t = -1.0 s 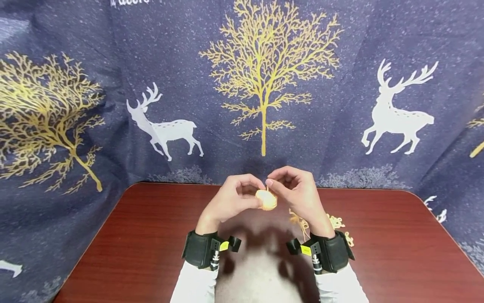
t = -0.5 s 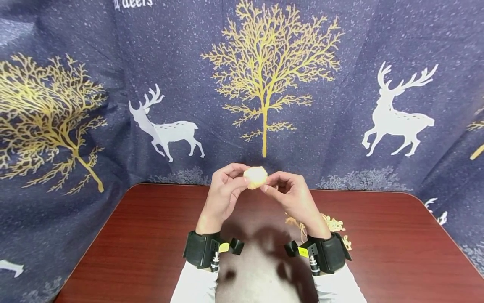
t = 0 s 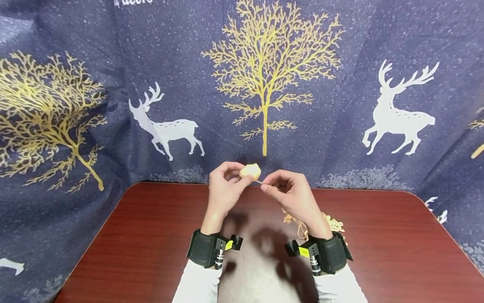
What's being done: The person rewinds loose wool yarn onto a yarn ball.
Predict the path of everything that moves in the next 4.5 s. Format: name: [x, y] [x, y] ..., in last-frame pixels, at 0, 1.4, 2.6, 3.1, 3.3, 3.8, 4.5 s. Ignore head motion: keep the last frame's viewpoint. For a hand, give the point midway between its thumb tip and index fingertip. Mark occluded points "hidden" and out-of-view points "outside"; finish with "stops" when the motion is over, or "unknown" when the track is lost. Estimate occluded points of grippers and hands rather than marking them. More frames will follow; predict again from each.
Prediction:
small yellow yarn ball: [250, 172] [254, 171] [253, 171] [258, 189] [265, 202] [267, 192] [254, 175]
left hand: [248, 173] [251, 170] [247, 169] [260, 189] [265, 202] [262, 190] [254, 175]
right hand: [262, 187] [264, 186] [267, 185] [268, 184] [272, 180] [272, 179] [266, 185]

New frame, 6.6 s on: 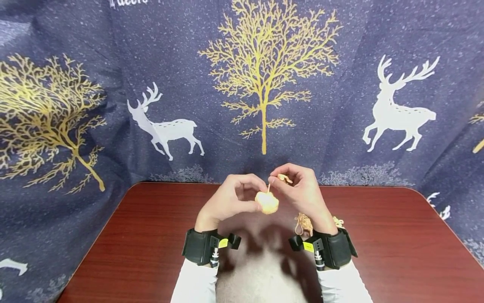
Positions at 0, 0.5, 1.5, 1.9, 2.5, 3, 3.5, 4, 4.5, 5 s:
small yellow yarn ball: [267, 202] [256, 173] [254, 169] [252, 165] [249, 167] [268, 194] [267, 189] [255, 166] [258, 172] [268, 195]
left hand: [265, 201] [250, 168] [249, 164] [248, 164] [251, 168] [268, 197] [261, 191] [248, 168] [257, 174] [267, 197]

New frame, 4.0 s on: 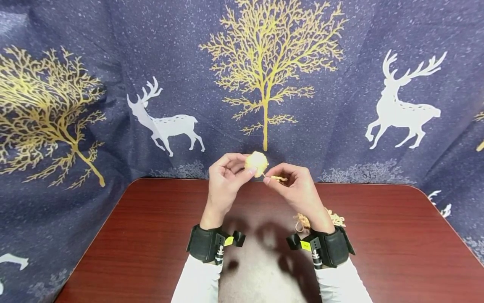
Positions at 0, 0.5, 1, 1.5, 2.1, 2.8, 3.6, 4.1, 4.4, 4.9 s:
small yellow yarn ball: [256, 163] [259, 169] [269, 192] [266, 182] [252, 160] [265, 196] [229, 155] [227, 154] [246, 160] [260, 171]
tangle of loose yellow yarn: [305, 221] [305, 222] [307, 221] [306, 221] [304, 221] [306, 221] [313, 218] [321, 220] [317, 220] [302, 224]
left hand: [250, 166] [258, 171] [268, 195] [261, 184] [251, 162] [263, 196] [224, 155] [223, 154] [240, 162] [256, 171]
right hand: [265, 180] [268, 177] [278, 170] [272, 176] [264, 180] [274, 173] [284, 178] [329, 183] [303, 177] [265, 175]

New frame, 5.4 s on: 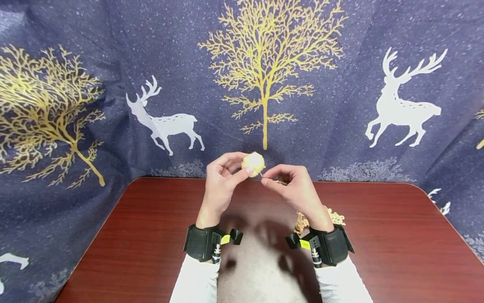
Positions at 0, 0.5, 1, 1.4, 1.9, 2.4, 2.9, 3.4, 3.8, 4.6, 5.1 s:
small yellow yarn ball: [253, 163] [262, 183] [267, 192] [261, 173] [255, 164] [266, 189] [262, 174] [254, 163] [254, 166] [268, 188] [255, 160]
left hand: [249, 164] [263, 183] [264, 194] [256, 174] [254, 164] [268, 190] [259, 175] [251, 163] [254, 166] [267, 188] [251, 162]
right hand: [262, 180] [273, 175] [271, 173] [266, 178] [262, 181] [274, 171] [270, 173] [266, 174] [266, 175] [272, 172] [264, 178]

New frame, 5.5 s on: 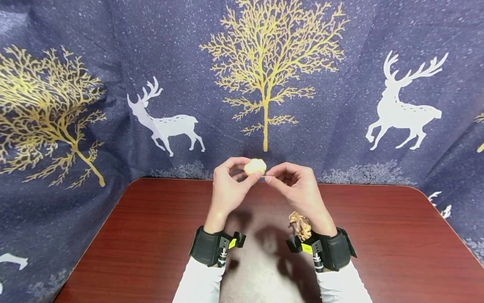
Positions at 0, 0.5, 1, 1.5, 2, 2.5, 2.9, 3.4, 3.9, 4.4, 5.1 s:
small yellow yarn ball: [256, 167] [269, 194] [266, 177] [253, 162] [261, 181] [268, 190] [260, 172] [253, 161] [267, 192] [265, 171] [250, 165]
left hand: [255, 168] [269, 195] [265, 178] [252, 162] [265, 184] [267, 195] [258, 173] [254, 160] [268, 192] [260, 171] [251, 165]
right hand: [267, 178] [278, 171] [272, 175] [264, 182] [271, 177] [275, 174] [270, 177] [263, 182] [277, 173] [272, 175] [271, 176]

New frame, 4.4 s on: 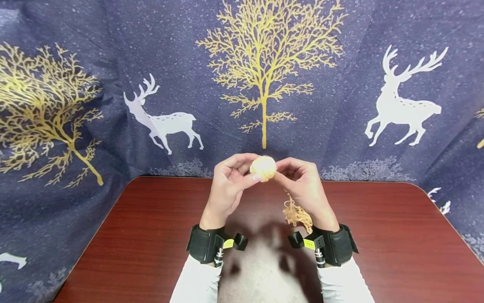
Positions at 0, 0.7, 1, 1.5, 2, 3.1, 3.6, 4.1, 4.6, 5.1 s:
small yellow yarn ball: [263, 168] [248, 163] [259, 180] [268, 197] [251, 161] [270, 200] [263, 169] [252, 157] [255, 165] [272, 195]
left hand: [258, 169] [249, 162] [262, 181] [266, 198] [243, 162] [268, 201] [260, 170] [250, 159] [257, 165] [273, 197]
right hand: [270, 172] [270, 174] [275, 170] [280, 166] [267, 176] [289, 160] [272, 171] [263, 177] [267, 174] [280, 166]

